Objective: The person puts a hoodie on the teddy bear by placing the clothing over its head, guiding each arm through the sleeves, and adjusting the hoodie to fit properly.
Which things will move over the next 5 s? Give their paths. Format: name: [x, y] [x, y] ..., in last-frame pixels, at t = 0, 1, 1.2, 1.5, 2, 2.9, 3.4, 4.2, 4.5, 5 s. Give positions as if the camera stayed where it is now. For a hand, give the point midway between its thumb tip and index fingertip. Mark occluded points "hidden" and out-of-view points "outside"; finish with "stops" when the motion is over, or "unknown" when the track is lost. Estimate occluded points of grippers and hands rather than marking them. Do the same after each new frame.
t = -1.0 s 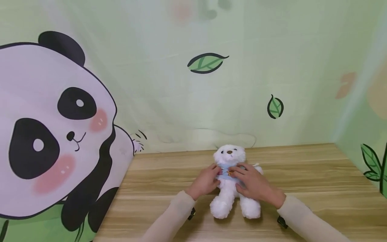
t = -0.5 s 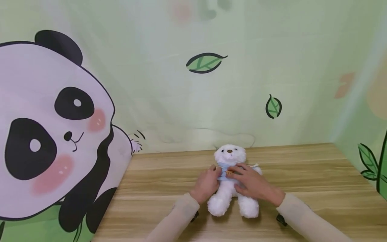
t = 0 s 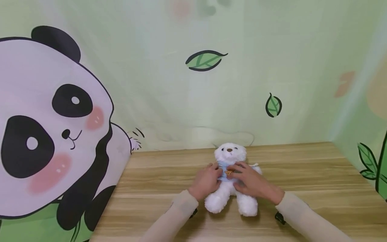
left hand: [215, 173] [217, 172] [216, 173] [218, 172] [218, 175] [208, 166] [211, 166] [204, 167] [203, 169] [207, 167]
right hand: [225, 176] [227, 178] [229, 177] [228, 178] [224, 175] [221, 173] [220, 171] [219, 176] [218, 178] [215, 175]

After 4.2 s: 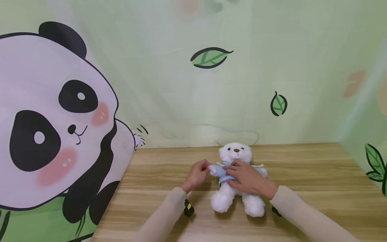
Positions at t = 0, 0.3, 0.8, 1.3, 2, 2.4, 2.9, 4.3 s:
left hand: [207, 165] [206, 167] [210, 165] [212, 162] [207, 166] [202, 167] [205, 167] [222, 177]
right hand: [222, 174] [221, 176] [218, 173] [240, 159] [252, 165] [257, 166] [254, 166] [241, 176]

